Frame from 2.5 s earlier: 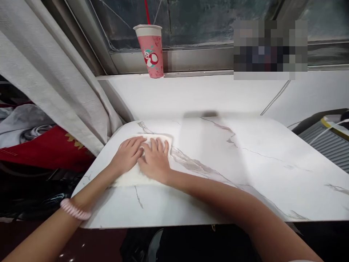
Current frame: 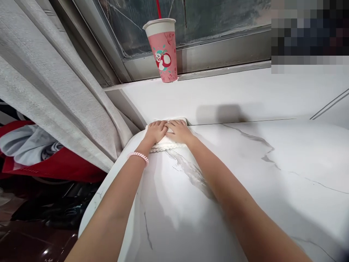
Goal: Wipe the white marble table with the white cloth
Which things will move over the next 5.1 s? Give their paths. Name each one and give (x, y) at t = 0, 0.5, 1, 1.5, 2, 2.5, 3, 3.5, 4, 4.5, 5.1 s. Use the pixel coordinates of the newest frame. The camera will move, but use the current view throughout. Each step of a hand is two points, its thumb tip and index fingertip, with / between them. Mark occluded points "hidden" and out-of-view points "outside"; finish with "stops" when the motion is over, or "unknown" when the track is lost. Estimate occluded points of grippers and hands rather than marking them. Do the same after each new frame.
white cloth: (166, 137) (171, 147) (178, 225) (210, 169) (213, 140) (228, 149) (269, 248) (304, 244) (279, 186) (265, 150) (256, 139)
left hand: (165, 126)/(167, 123) (167, 138)/(170, 132) (178, 203)/(181, 182) (210, 155)/(210, 146) (213, 128)/(212, 123) (228, 139)/(226, 132) (271, 220)/(253, 188) (311, 218)/(287, 185) (290, 169)/(276, 154) (271, 136)/(262, 128) (262, 123)/(256, 118)
right hand: (167, 132)/(164, 126) (170, 146)/(167, 137) (185, 228)/(178, 198) (217, 166)/(208, 153) (218, 136)/(210, 128) (234, 149)/(226, 138) (293, 255)/(264, 209) (328, 242)/(294, 200) (292, 176)/(277, 154) (276, 135)/(265, 128) (265, 121)/(257, 117)

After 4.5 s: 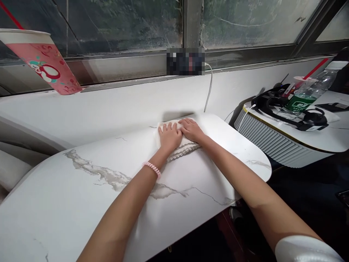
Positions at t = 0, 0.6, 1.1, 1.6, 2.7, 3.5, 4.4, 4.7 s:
white cloth: (180, 140) (176, 133) (176, 133) (184, 162) (148, 149) (144, 140) (138, 214) (126, 240)
left hand: (178, 129)/(176, 124) (174, 121)/(173, 118) (174, 124)/(172, 120) (185, 150)/(181, 139) (144, 138)/(147, 132) (140, 127)/(143, 123) (132, 194)/(135, 176) (123, 215)/(128, 192)
right hand: (182, 127)/(177, 124) (177, 119)/(174, 116) (178, 123)/(174, 119) (188, 147)/(185, 138) (150, 137)/(150, 132) (147, 125)/(147, 122) (138, 194)/(133, 178) (128, 220)/(122, 200)

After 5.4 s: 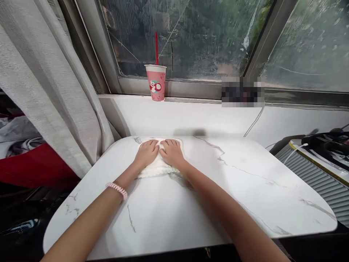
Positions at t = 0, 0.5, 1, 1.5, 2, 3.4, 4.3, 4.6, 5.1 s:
white cloth: (159, 159) (160, 145) (159, 144) (150, 144) (136, 178) (125, 148) (111, 178) (92, 222) (111, 235)
left hand: (157, 145)/(159, 142) (158, 134)/(159, 133) (157, 133)/(159, 132) (147, 135)/(149, 133) (135, 163)/(140, 156) (125, 138)/(130, 136) (109, 164)/(114, 158) (86, 202)/(96, 186) (108, 209)/(117, 189)
right hand: (162, 148)/(160, 145) (162, 136)/(160, 134) (162, 135)/(161, 133) (152, 136)/(152, 135) (136, 172)/(137, 163) (124, 141)/(124, 139) (108, 173)/(111, 164) (82, 221)/(92, 193) (109, 227)/(113, 198)

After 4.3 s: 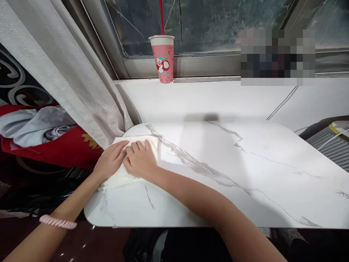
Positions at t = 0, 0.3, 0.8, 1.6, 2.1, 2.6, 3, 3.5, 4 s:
white cloth: (129, 162) (118, 197) (133, 209) (163, 134) (172, 150) (206, 212) (218, 179) (205, 136) (204, 130)
left hand: (125, 149)/(129, 143) (110, 181)/(117, 168) (129, 188)/(135, 171) (161, 123)/(162, 121) (171, 138)/(172, 133) (203, 195)/(204, 172) (218, 164)/(213, 150) (203, 123)/(204, 120) (202, 119)/(201, 116)
right hand: (125, 157)/(128, 149) (109, 196)/(114, 174) (131, 203)/(132, 179) (163, 129)/(160, 126) (174, 146)/(171, 139) (210, 205)/(197, 186) (223, 158)/(214, 149) (208, 124)/(204, 121) (207, 120)/(204, 117)

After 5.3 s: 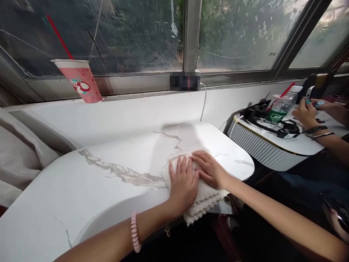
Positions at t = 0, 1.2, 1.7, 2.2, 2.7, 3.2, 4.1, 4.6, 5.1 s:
white cloth: (194, 186) (178, 136) (179, 142) (189, 178) (167, 177) (143, 150) (142, 149) (111, 229) (105, 167)
left hand: (195, 172)/(193, 159) (178, 125)/(178, 124) (180, 133)/(179, 130) (194, 166)/(189, 156) (162, 162)/(166, 155) (139, 139)/(144, 137) (138, 137)/(141, 134) (110, 207)/(121, 190) (99, 155)/(108, 150)
right hand: (195, 169)/(187, 159) (179, 125)/(176, 124) (181, 134)/(177, 130) (192, 164)/(187, 154) (167, 162)/(164, 156) (144, 139)/(142, 137) (143, 137)/(141, 133) (115, 215)/(106, 192) (101, 159)/(101, 148)

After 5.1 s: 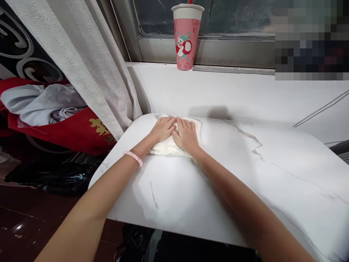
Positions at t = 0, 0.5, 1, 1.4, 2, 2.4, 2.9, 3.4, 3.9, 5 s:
white cloth: (174, 138) (176, 124) (163, 129) (135, 164) (139, 158) (155, 129) (156, 127) (145, 164) (176, 195) (203, 132)
left hand: (173, 126)/(179, 123) (174, 111)/(179, 111) (160, 117)/(165, 116) (133, 151)/(139, 143) (142, 142)/(146, 135) (156, 119)/(159, 116) (157, 116)/(160, 114) (147, 150)/(152, 142) (174, 175)/(176, 164) (202, 120)/(203, 118)
right hand: (175, 130)/(176, 119) (177, 114)/(177, 109) (163, 121)/(164, 117) (134, 158)/(138, 144) (141, 149)/(144, 138) (156, 122)/(157, 117) (159, 120)/(159, 116) (147, 157)/(151, 146) (178, 185)/(174, 171) (206, 125)/(202, 119)

